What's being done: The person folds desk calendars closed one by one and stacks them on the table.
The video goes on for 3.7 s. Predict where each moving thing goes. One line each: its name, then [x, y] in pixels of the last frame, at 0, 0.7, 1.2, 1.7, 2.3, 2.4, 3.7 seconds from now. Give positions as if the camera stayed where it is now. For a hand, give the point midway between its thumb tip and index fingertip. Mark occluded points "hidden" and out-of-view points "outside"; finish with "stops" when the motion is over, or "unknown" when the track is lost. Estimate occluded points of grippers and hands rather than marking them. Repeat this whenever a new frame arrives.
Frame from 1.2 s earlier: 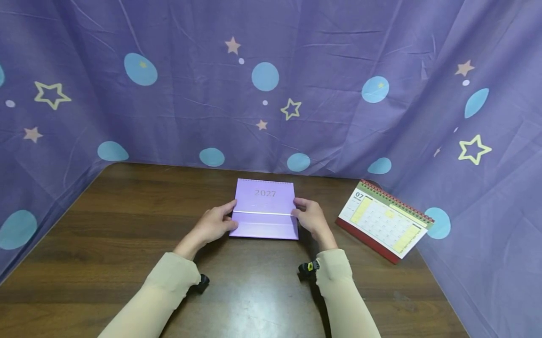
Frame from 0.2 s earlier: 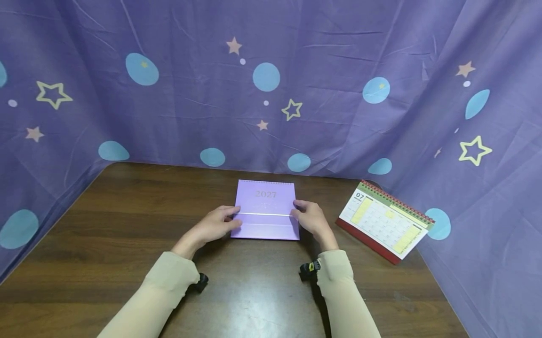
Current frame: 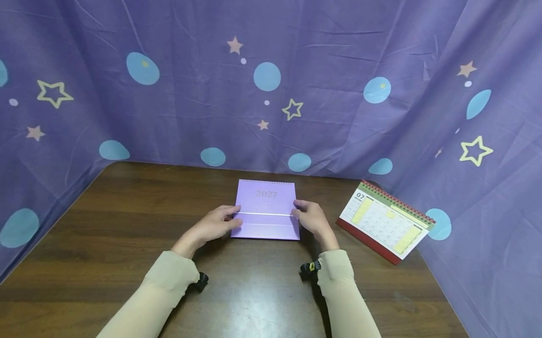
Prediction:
left hand: [235, 214] [234, 211] [234, 211] [234, 210] [232, 208] [232, 206] [282, 197]
right hand: [287, 206] [285, 205] [285, 205] [285, 206] [289, 199] [291, 197] [412, 204]

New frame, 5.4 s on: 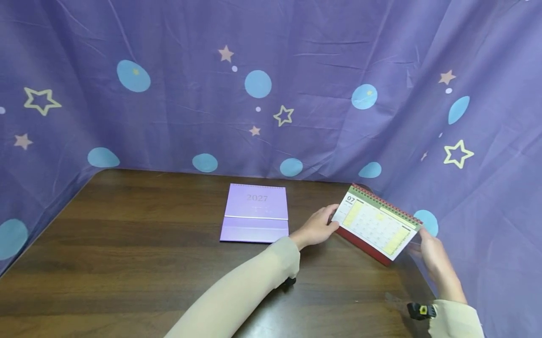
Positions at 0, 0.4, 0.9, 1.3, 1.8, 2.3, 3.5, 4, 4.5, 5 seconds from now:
right hand: [412, 225] [411, 227] [406, 230] [405, 228] [408, 221] [411, 212] [420, 210] [420, 214] [421, 217] [422, 221]

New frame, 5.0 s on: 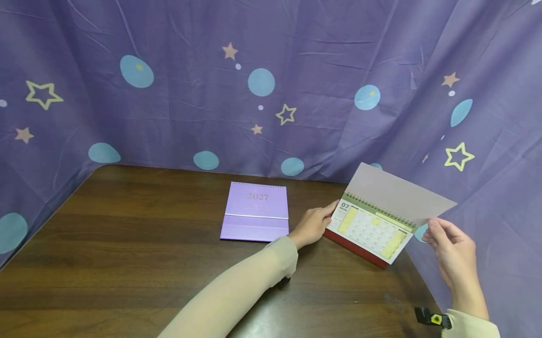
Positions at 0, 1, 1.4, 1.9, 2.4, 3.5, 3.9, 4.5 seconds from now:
right hand: [422, 223] [421, 227] [416, 229] [410, 233] [411, 232] [406, 232] stops

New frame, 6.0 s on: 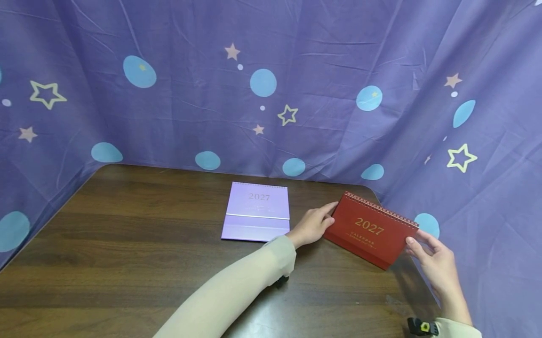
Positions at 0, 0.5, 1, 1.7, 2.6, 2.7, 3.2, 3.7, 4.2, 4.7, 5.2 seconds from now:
red desk calendar: [369, 230] [367, 226] [358, 219] [337, 207] [303, 208] [300, 211] [286, 210] [280, 212] stops
left hand: [330, 210] [328, 206] [317, 200] [295, 191] [260, 193] [258, 195] [244, 196] [238, 197] stops
right hand: [402, 234] [400, 227] [393, 217] [373, 203] [340, 194] [337, 193] [322, 192] [314, 192] stops

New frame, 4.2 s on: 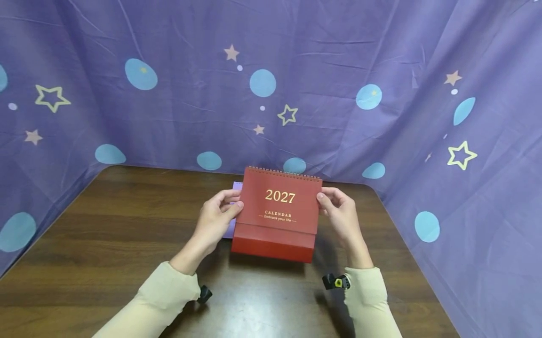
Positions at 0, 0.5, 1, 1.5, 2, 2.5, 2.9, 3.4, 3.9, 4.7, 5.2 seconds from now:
red desk calendar: [277, 213] [276, 214] [278, 213] [283, 212] [282, 212] [280, 208] [275, 207] [275, 206] [273, 206] [267, 206] [261, 207]
left hand: [236, 198] [236, 197] [238, 198] [246, 206] [245, 205] [242, 204] [239, 202] [238, 201] [237, 196] [231, 201] [226, 201]
right hand: [311, 192] [308, 193] [310, 190] [315, 190] [314, 188] [311, 191] [306, 194] [305, 197] [303, 196] [295, 200] [285, 201]

